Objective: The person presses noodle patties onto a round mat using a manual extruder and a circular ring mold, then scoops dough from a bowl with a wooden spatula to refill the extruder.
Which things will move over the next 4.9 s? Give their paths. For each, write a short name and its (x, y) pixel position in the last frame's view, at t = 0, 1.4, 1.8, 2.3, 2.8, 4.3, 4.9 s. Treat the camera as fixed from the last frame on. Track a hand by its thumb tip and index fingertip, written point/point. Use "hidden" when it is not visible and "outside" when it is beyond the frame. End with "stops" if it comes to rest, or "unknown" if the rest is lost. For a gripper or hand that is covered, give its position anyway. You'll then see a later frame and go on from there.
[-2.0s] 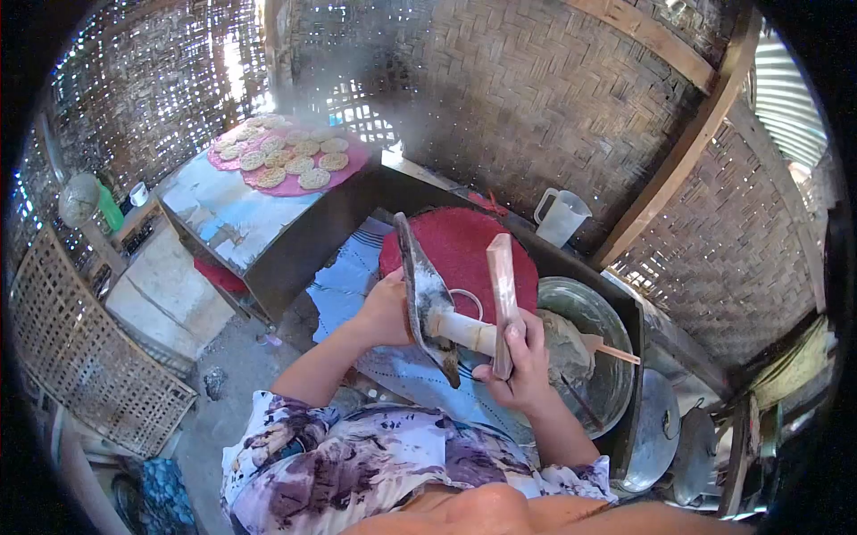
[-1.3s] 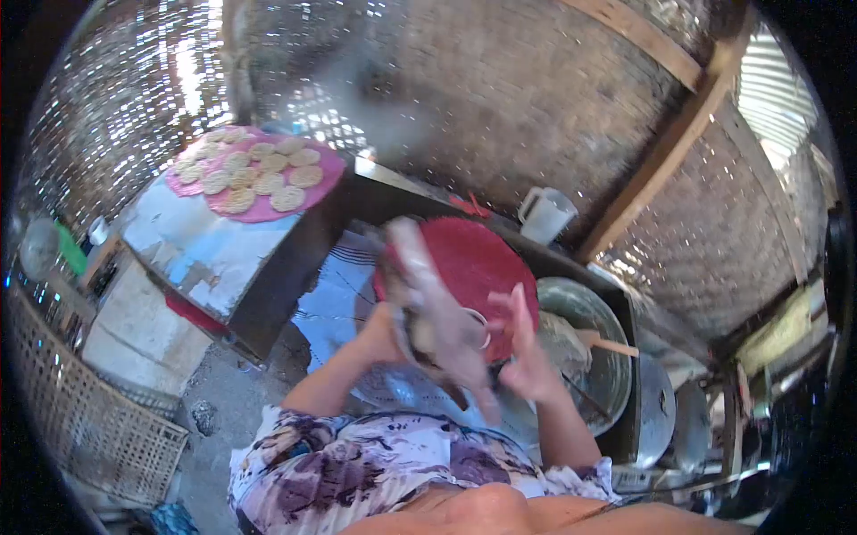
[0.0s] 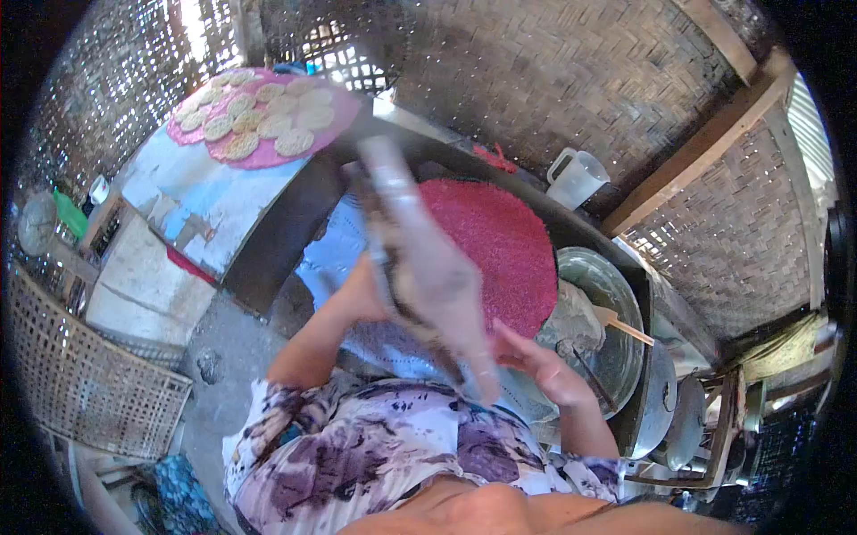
metal extruder barrel with handles: (394, 284) (438, 269) (459, 274) (438, 275) (477, 241) (360, 279) (423, 231)
wooden extruder plunger with white piston: (435, 274) (464, 252) (483, 261) (463, 268) (505, 234) (322, 261) (450, 213)
white ring mold: (484, 302) (484, 302) (484, 302) (484, 302) (484, 302) (428, 249) (429, 250)
left hand: (418, 301)/(417, 257) (360, 148)/(388, 178) (386, 163)/(409, 195) (359, 165)/(385, 200) (452, 231)/(474, 209) (345, 250)/(357, 249) (372, 133)/(420, 125)
right hand: (535, 360)/(492, 343) (500, 273)/(482, 305) (517, 282)/(510, 309) (492, 292)/(493, 312) (536, 273)/(523, 261) (454, 241)/(462, 245) (494, 242)/(466, 280)

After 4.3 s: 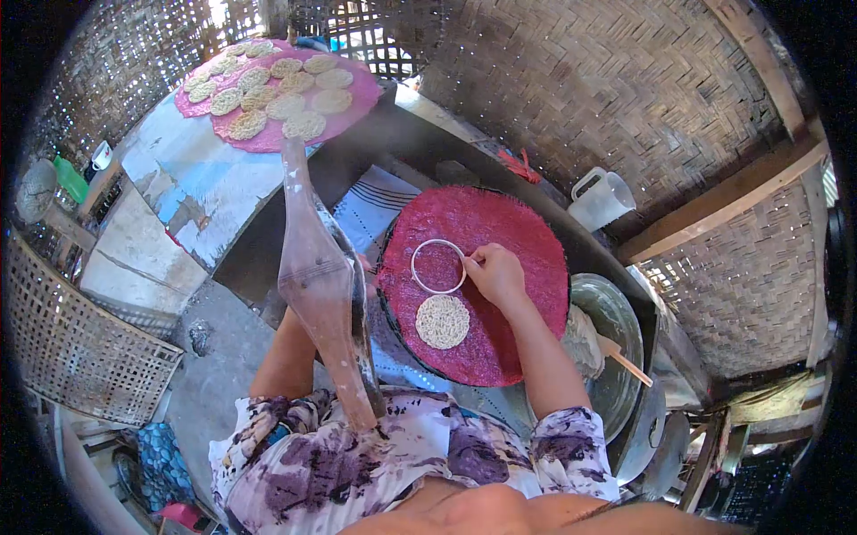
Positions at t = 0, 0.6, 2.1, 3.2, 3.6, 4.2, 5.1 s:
metal extruder barrel with handles: (359, 301) (435, 261) (460, 227) (621, 370) (611, 409) (623, 392) (469, 417)
wooden extruder plunger with white piston: (319, 277) (468, 245) (488, 233) (656, 401) (657, 461) (664, 397) (538, 418)
dark wooden spatula: (581, 403) (581, 403) (581, 403) (581, 403) (581, 403) (561, 360) (547, 334)
left hand: (345, 268)/(360, 265) (388, 141)/(447, 135) (457, 185)/(469, 202) (609, 378)/(612, 370) (592, 410)/(601, 399) (644, 386)/(648, 364) (514, 419)/(487, 390)
right hand: (467, 261)/(474, 264) (513, 279)/(475, 315) (513, 274)/(502, 292) (670, 371)/(695, 352) (668, 443)/(696, 422) (603, 397)/(617, 379) (577, 357)/(576, 354)

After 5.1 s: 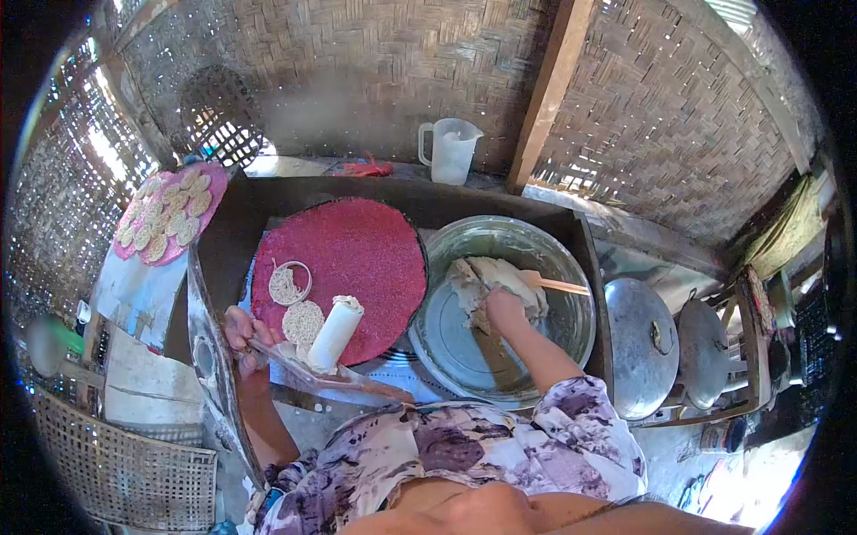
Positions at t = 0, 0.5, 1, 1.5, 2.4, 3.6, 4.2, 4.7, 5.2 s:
metal extruder barrel with handles: (208, 358) (229, 356) (346, 334) (379, 349) (380, 282) (403, 281) (415, 288) (419, 261) (448, 252)
wooden extruder plunger with white piston: (319, 368) (329, 381) (370, 375) (351, 401) (382, 357) (381, 355) (387, 360) (409, 344) (439, 329)
dark wooden spatula: (487, 297) (485, 312) (510, 344) (499, 339) (506, 283) (499, 291) (511, 291) (478, 259) (519, 302)
scoop of pale dough: hidden (476, 304) (455, 324) (407, 354) (375, 277) (400, 285) (412, 289) (422, 241) (446, 242)
left hand: (257, 363)/(239, 345) (263, 353)/(261, 337) (353, 359)/(349, 320) (392, 361)/(394, 324) (394, 284)/(402, 258) (411, 293)/(415, 271) (420, 302)/(419, 281) (419, 259)/(436, 233) (444, 240)/(459, 231)
right hand: (494, 304)/(494, 302) (479, 316)/(487, 318) (541, 357)/(523, 359) (539, 340)/(522, 306) (538, 282)/(537, 256) (480, 297)/(459, 287) (487, 308)/(481, 303) (522, 295)/(529, 273) (524, 304)/(541, 291)

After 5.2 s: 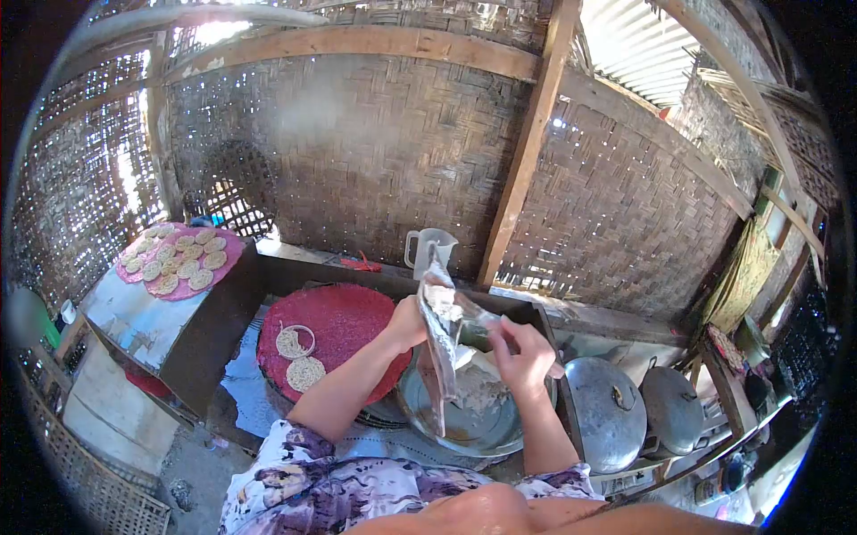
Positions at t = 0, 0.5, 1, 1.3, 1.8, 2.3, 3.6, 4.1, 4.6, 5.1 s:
metal extruder barrel with handles: (439, 313) (449, 320) (438, 319) (416, 305) (394, 297) (346, 305) (263, 298) (269, 293) (270, 300) (269, 313)
wooden extruder plunger with white piston: (431, 372) (436, 376) (444, 381) (430, 373) (421, 365) (406, 382) (281, 278) (287, 271) (282, 283) (283, 300)
dark wooden spatula: (493, 325) (495, 327) (504, 335) (510, 343) (511, 345) (503, 404) stops
scoop of pale dough: (441, 300) (452, 309) (442, 309) (418, 300) (394, 292) hidden hidden hidden hidden hidden
left hand: (437, 303)/(447, 299) (454, 322)/(461, 312) (454, 325)/(459, 302) (422, 296)/(433, 295) (417, 291)/(413, 283) (365, 330)/(366, 317) (259, 299)/(280, 280) (244, 240)/(264, 225) (241, 247)/(251, 254) (247, 261)/(253, 271)
right hand: (496, 334)/(507, 322) (494, 333)/(503, 323) (511, 341)/(519, 336) (522, 350)/(524, 344) (527, 356)/(529, 347) (461, 355)/(393, 364) (274, 320)/(288, 312) (311, 295)/(311, 316) (298, 306)/(310, 324) (298, 330)/(311, 344)

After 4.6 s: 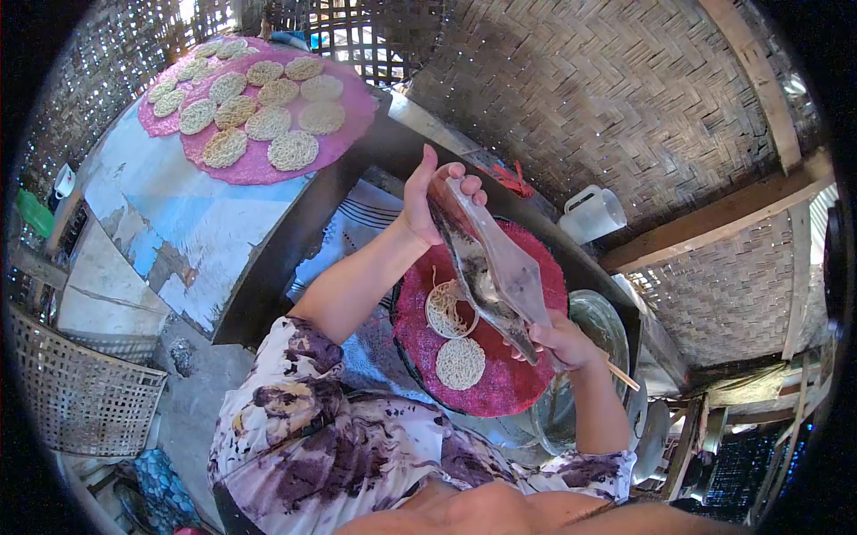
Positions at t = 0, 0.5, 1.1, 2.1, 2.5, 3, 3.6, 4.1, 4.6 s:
metal extruder barrel with handles: (475, 284) (466, 304) (505, 289) (379, 280) (387, 281) (388, 284) (397, 287) stops
wooden extruder plunger with white piston: (509, 267) (503, 295) (546, 273) (335, 249) (344, 254) (347, 256) (357, 259) stops
white ring mold: (453, 309) (453, 309) (453, 309) (453, 309) (453, 309) (453, 309) (453, 309) (452, 309) (466, 255)
left hand: (423, 145)/(450, 175) (426, 175)/(447, 211) (474, 200)/(514, 199) (370, 234)/(383, 237) (377, 265)/(385, 248) (377, 267)/(388, 238) (380, 273)/(393, 241) (388, 276)/(398, 249) (388, 291)/(392, 261)
right hand: (536, 330)/(511, 325) (523, 363)/(508, 357) (561, 356)/(543, 314) (456, 308)/(464, 280) (439, 290)/(444, 283) (486, 294)/(490, 289) (483, 300)/(480, 291) (483, 312)/(487, 314) (494, 263)/(500, 265)

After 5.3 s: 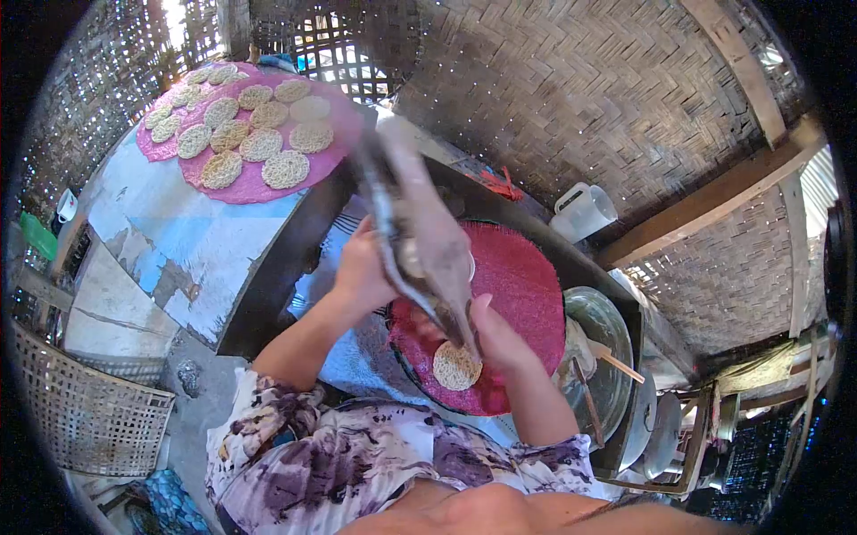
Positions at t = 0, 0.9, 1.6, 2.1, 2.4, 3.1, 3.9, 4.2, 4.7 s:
metal extruder barrel with handles: (396, 251) (474, 258) (482, 252) (467, 250) (471, 256) (370, 246) (337, 263) (332, 262) (338, 287)
wooden extruder plunger with white piston: (437, 241) (503, 246) (500, 237) (485, 239) (491, 250) (394, 230) (307, 250) (304, 251) (310, 268)
white ring mold: (455, 267) (455, 267) (455, 267) (455, 267) (455, 267) (455, 267) (450, 264) (476, 260) (511, 364)
left hand: (413, 266)/(411, 227) (420, 142)/(468, 149) (422, 140)/(462, 148) (408, 133)/(446, 148) (419, 149)/(454, 164) (395, 230)/(401, 214) (302, 248)/(319, 237) (314, 257)/(327, 243) (308, 255)/(332, 247)
right hand: (479, 293)/(428, 304) (533, 268)/(506, 300) (527, 263)/(521, 296) (509, 266)/(503, 294) (515, 278)/(510, 307) (483, 252)/(488, 253) (477, 261)/(485, 261) (503, 264)/(508, 266) (538, 365)/(541, 366)

